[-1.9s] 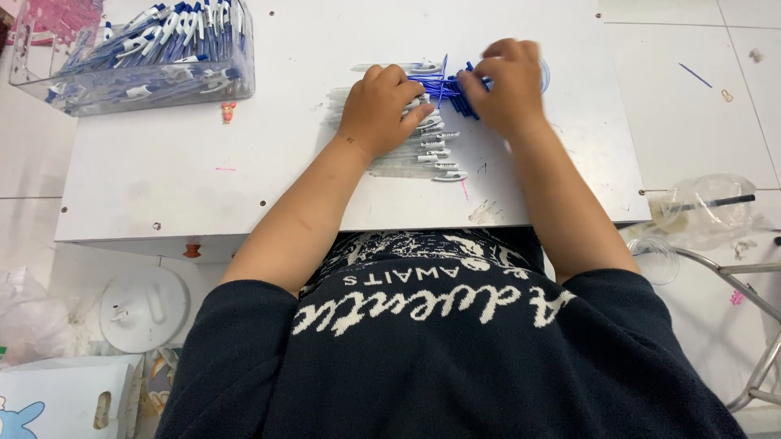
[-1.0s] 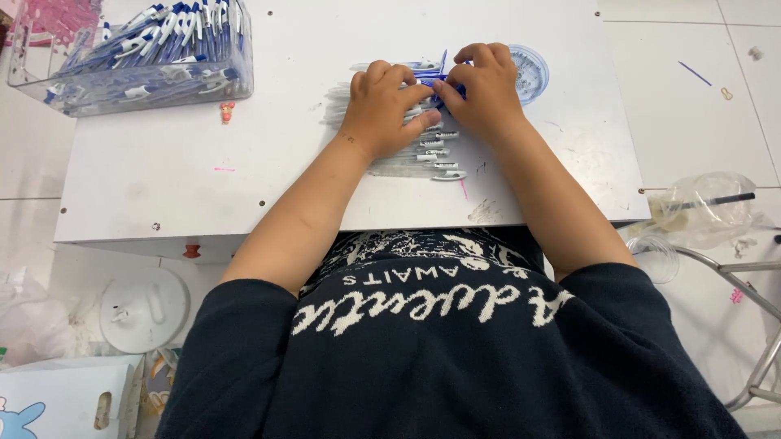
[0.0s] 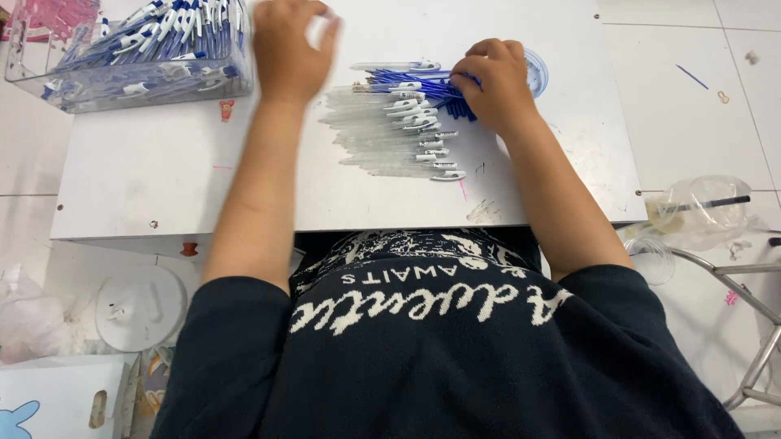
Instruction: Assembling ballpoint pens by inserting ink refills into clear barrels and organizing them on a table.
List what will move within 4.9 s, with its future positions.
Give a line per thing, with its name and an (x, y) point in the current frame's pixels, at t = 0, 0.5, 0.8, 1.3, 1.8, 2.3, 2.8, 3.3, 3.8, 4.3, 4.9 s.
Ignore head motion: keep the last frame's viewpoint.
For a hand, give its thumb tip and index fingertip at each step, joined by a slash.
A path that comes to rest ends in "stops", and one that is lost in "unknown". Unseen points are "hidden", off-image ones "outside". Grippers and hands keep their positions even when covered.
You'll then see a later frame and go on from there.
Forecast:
clear pen barrel with white clip: hidden hidden hidden (365, 80) (364, 84) (382, 84) (377, 83) (362, 77) (358, 77) (356, 71) (384, 67)
short dark blue tube: hidden hidden hidden hidden hidden (440, 79) (448, 79) (472, 63) (472, 75) hidden hidden
left hand: (334, 18)/(327, 15) (187, 33)/(174, 34) unknown
right hand: (455, 75)/(452, 75) (472, 65)/(473, 71) (498, 37)/(499, 48) (513, 61)/(495, 46) (486, 66)/(484, 70) (443, 82)/(442, 85) (445, 83)/(446, 82) (490, 50)/(495, 76) (485, 76)/(496, 78) (463, 66)/(462, 70) (451, 70)/(432, 76)

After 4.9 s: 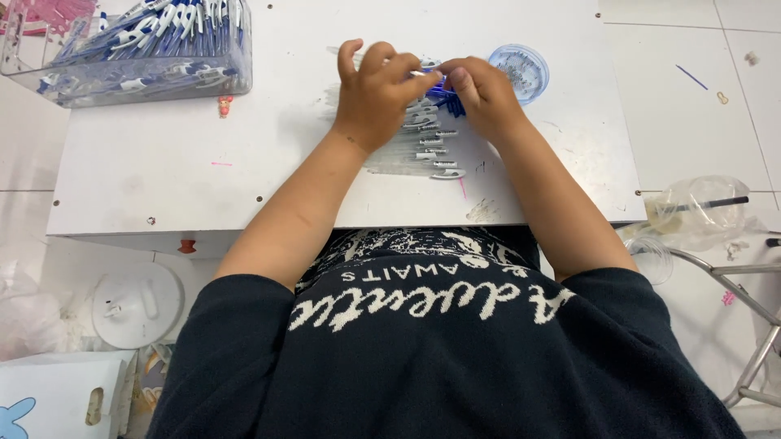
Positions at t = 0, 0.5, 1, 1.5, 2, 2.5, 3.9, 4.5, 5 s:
clear pen barrel with white clip: (386, 65) (407, 75) (389, 84) (377, 89) hidden hidden hidden hidden hidden
clear pen barrel with white clip: (415, 172) (415, 172) (415, 172) (415, 172) (412, 174) (435, 199) (406, 173) stops
clear pen barrel with white clip: hidden hidden hidden hidden hidden hidden hidden (189, 20) (379, 72)
thin blue ink refill: (439, 78) (446, 80) (453, 81) (459, 92) stops
left hand: (402, 75)/(436, 77) (431, 84)/(445, 105) (407, 87)/(440, 75) (404, 90)/(423, 83) (410, 93)/(426, 83) (418, 89)/(419, 81) outside/(198, 20) outside/(211, 26) (434, 53)/(427, 65)
right hand: (453, 68)/(434, 74) (448, 69)/(439, 92) (476, 54)/(465, 70) (472, 144)/(472, 136) (463, 165)/(470, 166) (468, 169)/(474, 172) (540, 59)/(537, 64) (544, 47)/(543, 55) (439, 69)/(443, 78)

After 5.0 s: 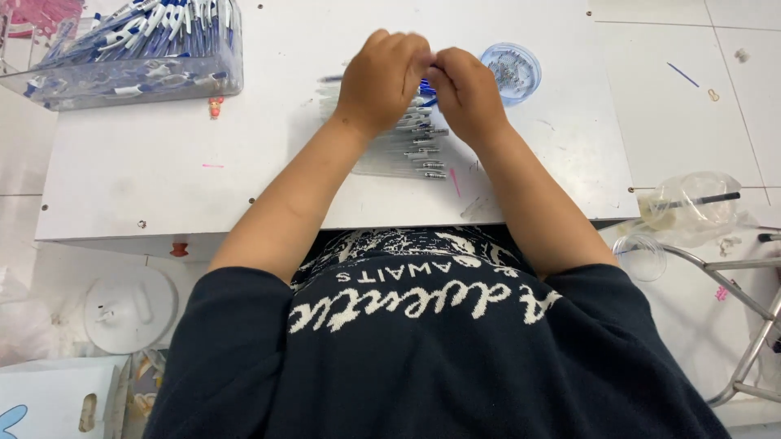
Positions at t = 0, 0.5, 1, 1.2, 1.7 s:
clear pen barrel with white clip: (372, 73) (345, 77) (352, 82) (364, 84) (338, 73)
short dark blue tube: hidden (476, 49) (467, 71) hidden hidden
thin blue ink refill: hidden hidden (422, 79) (430, 85) (430, 58)
left hand: (426, 53)/(420, 65) (395, 63)/(398, 64) (406, 75)/(406, 78) (413, 83)/(417, 87) (384, 59)/(390, 62)
right hand: (432, 70)/(436, 79) (498, 44)/(496, 63) (456, 87)/(464, 78) (435, 89)/(435, 91) (478, 55)/(472, 67)

